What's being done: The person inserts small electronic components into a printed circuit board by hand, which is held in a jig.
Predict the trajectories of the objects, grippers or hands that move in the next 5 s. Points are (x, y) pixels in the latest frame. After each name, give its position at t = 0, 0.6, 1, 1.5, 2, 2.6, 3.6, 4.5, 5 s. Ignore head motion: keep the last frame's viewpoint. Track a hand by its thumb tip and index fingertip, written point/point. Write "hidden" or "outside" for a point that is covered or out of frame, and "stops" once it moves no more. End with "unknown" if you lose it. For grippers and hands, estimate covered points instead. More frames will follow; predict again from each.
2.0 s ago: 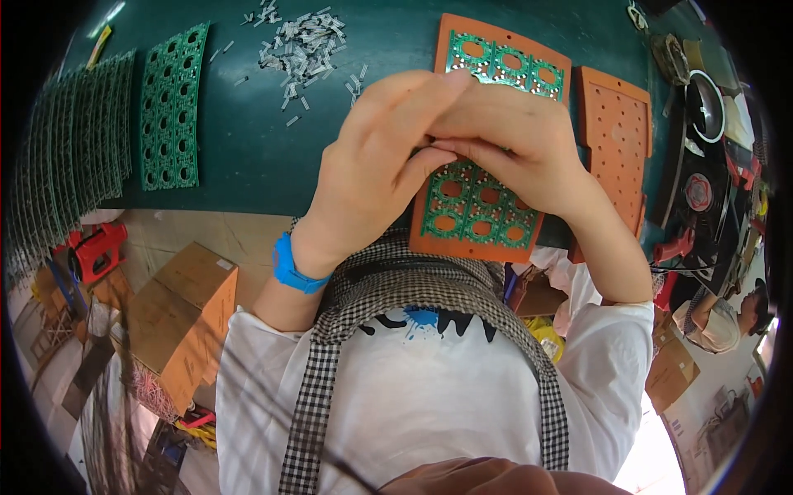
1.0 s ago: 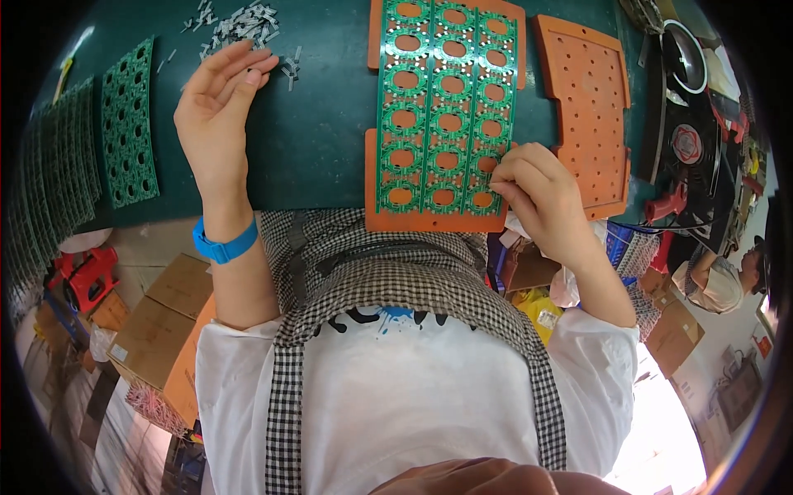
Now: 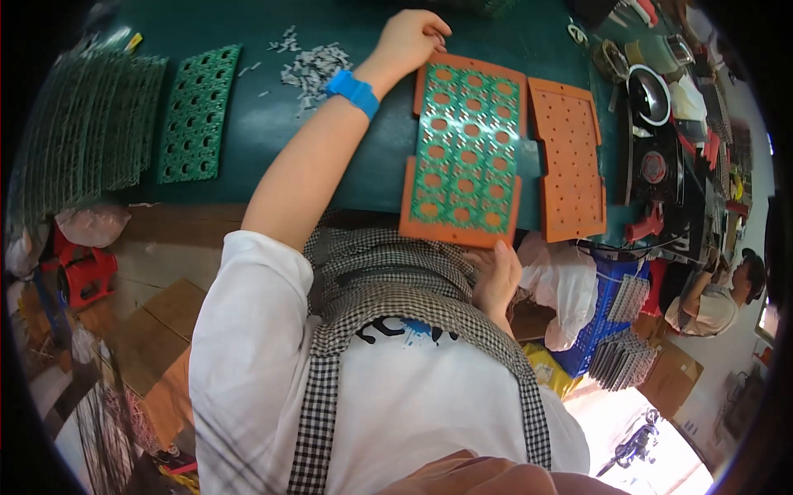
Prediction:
left hand: (435, 38)/(446, 31) (390, 119)/(386, 103) (405, 112)/(401, 92) (407, 114)/(410, 108) (403, 114)/(410, 111) (409, 120)/(410, 95) (401, 122)/(400, 99) (402, 119)/(395, 88) (351, 104)/(345, 101)
right hand: (502, 243)/(484, 235) (441, 63)/(431, 72) (428, 114)/(419, 98) (464, 73)/(465, 71) (459, 79)/(461, 74) (455, 98)/(458, 93) (455, 102)/(459, 96) (452, 129)/(454, 119) (454, 127)/(456, 119)

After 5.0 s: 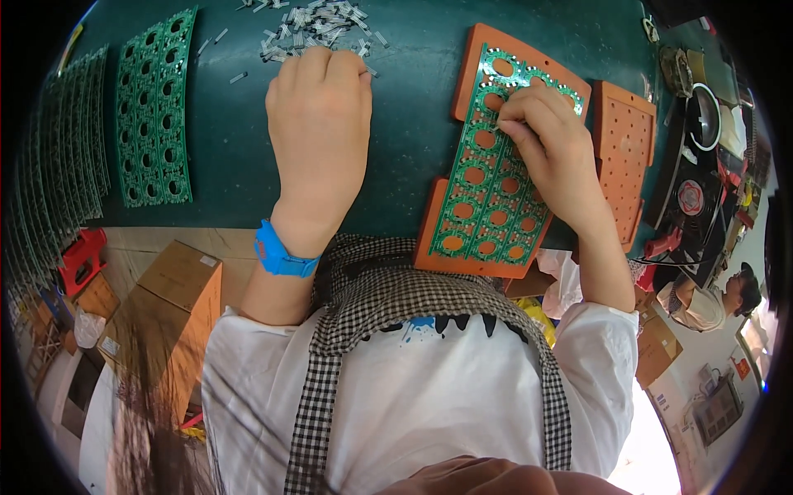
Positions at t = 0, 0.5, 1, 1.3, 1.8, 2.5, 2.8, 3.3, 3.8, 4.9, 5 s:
left hand: (366, 78)/(358, 76) (367, 75)/(353, 61) (356, 72)/(346, 56) (360, 96)/(355, 91) (341, 102)/(327, 87) (445, 160)/(451, 112) (350, 114)/(324, 89) (359, 111)/(354, 108) (416, 157)/(426, 125) (408, 158)/(412, 143) (419, 169)/(421, 143)
right hand: (506, 125)/(512, 118) (500, 135)/(502, 124) (514, 135)/(513, 121) (507, 154)/(504, 142) (494, 164)/(490, 151) (467, 169)/(470, 150) (504, 160)/(511, 154) (492, 157)/(501, 152) (487, 170)/(489, 155) (484, 192)/(489, 187) (480, 194)/(487, 187)

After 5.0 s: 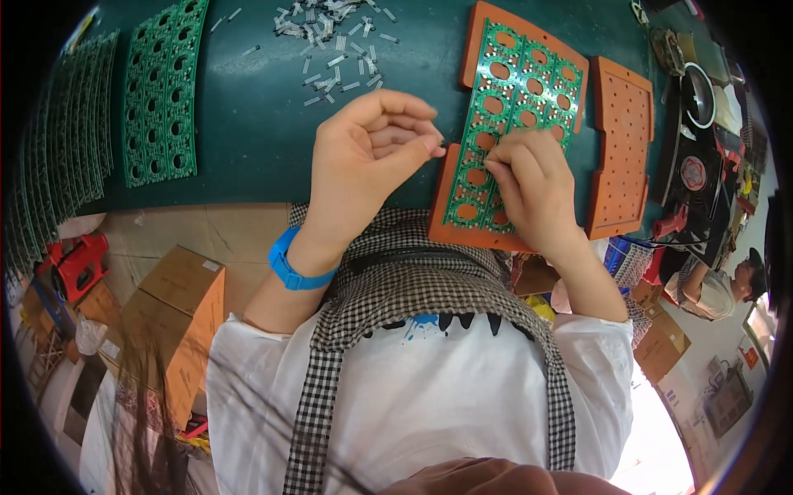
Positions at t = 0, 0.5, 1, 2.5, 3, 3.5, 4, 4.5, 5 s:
left hand: (430, 136)/(430, 111) (466, 187)/(467, 154) (368, 92)/(358, 81) (447, 120)/(460, 102) (486, 160)/(492, 145) (433, 125)/(443, 107) (442, 139)/(447, 126) (490, 206)/(504, 147) (355, 85)/(334, 69)
right hand: (489, 167)/(496, 158) (483, 205)/(490, 189) (486, 201)/(488, 193) (482, 172)/(488, 146) (506, 184)/(510, 174) (517, 203)/(519, 196) (507, 201)/(515, 196) (509, 212)/(515, 188) (524, 170)/(530, 164)

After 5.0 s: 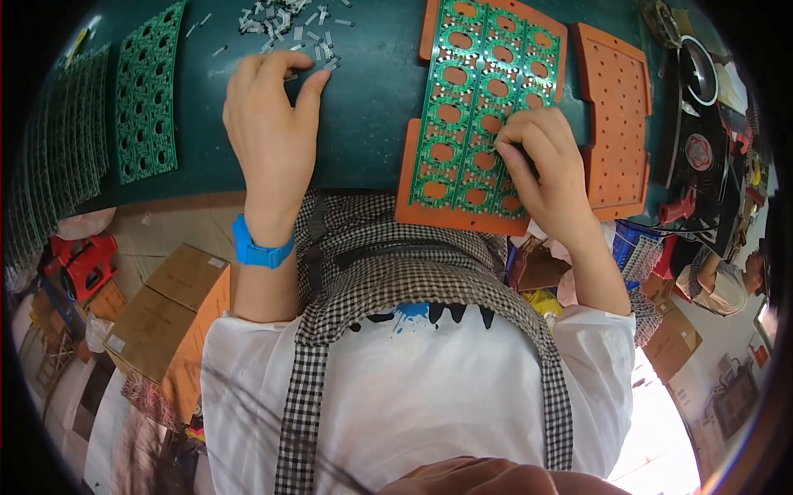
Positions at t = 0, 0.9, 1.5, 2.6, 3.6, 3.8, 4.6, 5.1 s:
left hand: (322, 74)/(300, 60) (383, 83)/(390, 64) (454, 126)/(464, 112) (382, 86)/(379, 57) (468, 147)/(466, 90) (413, 87)/(414, 47) (473, 126)/(467, 78) (349, 52)/(342, 38)
right hand: (505, 148)/(509, 141) (505, 155)/(511, 128) (484, 138)/(493, 125) (508, 116)/(513, 110) (524, 118)/(527, 111) (518, 82)/(520, 74) (493, 139)/(491, 108) (521, 50)/(524, 43)

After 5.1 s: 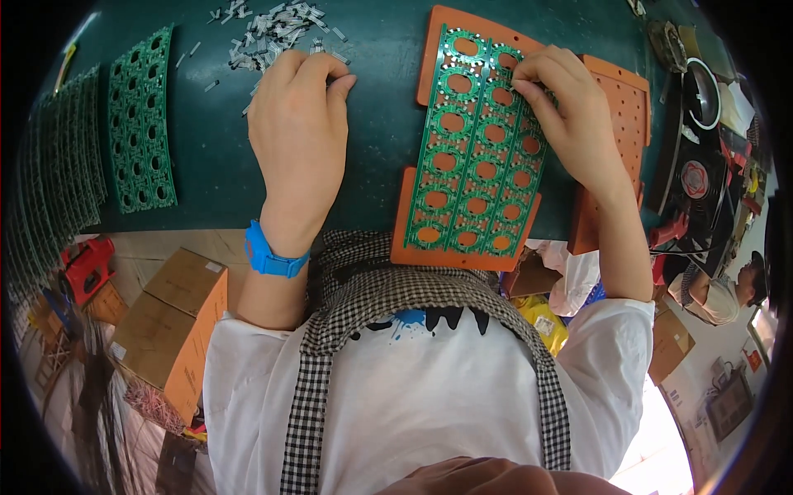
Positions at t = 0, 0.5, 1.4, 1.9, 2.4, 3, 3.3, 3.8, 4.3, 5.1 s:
small bunch of grey electronic components: hidden hidden hidden hidden hidden (323, 91) (316, 82) (461, 118) (482, 142) (423, 111)
left hand: (345, 83)/(338, 69) (339, 70)/(333, 48) (448, 123)/(457, 57) (343, 69)/(334, 68) (434, 97)/(421, 56) (332, 95)/(319, 76) (334, 77)/(328, 67) (456, 116)/(452, 73) (476, 140)/(472, 99) (417, 115)/(425, 90)
right hand: (522, 83)/(526, 76) (520, 94)/(521, 81) (482, 124)/(484, 102) (524, 49)/(528, 47) (517, 66)/(522, 45) (561, 70)/(563, 67) (556, 71)/(556, 61) (482, 136)/(478, 90) (480, 156)/(493, 132) (565, 97)/(563, 91)

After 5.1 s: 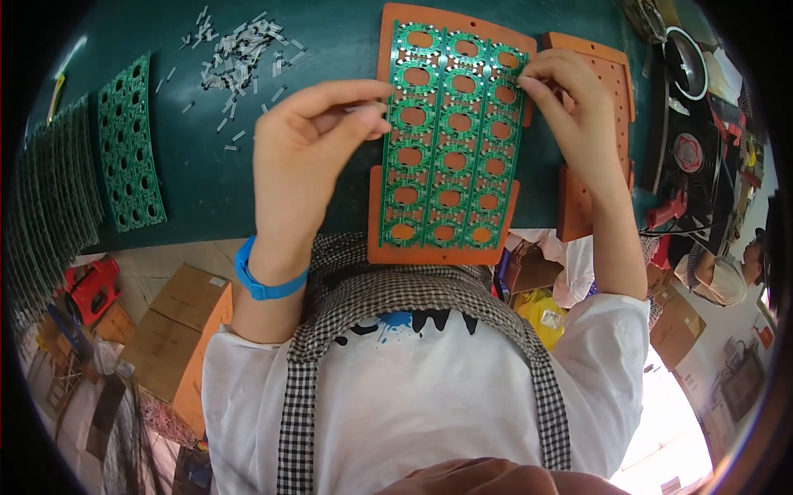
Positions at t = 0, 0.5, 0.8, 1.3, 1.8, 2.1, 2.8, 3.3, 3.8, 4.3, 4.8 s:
small bunch of grey electronic components: (382, 109) (405, 126) (449, 148) (453, 141) (443, 138) (448, 139) (447, 144) (453, 154) (491, 197) (456, 151) (486, 205)
left hand: (376, 114)/(383, 88) (403, 126)/(407, 94) (443, 149)/(435, 98) (450, 146)/(455, 121) (433, 141)/(430, 122) (434, 142)/(442, 126) (436, 148)/(443, 127) (445, 150)/(449, 121) (480, 198)/(492, 172) (445, 156)/(450, 139) (474, 195)/(475, 155)
right hand: (534, 78)/(531, 72) (520, 81)/(522, 74) (520, 100)/(519, 80) (520, 116)/(519, 107) (517, 116)/(514, 106) (512, 117)/(513, 108) unknown

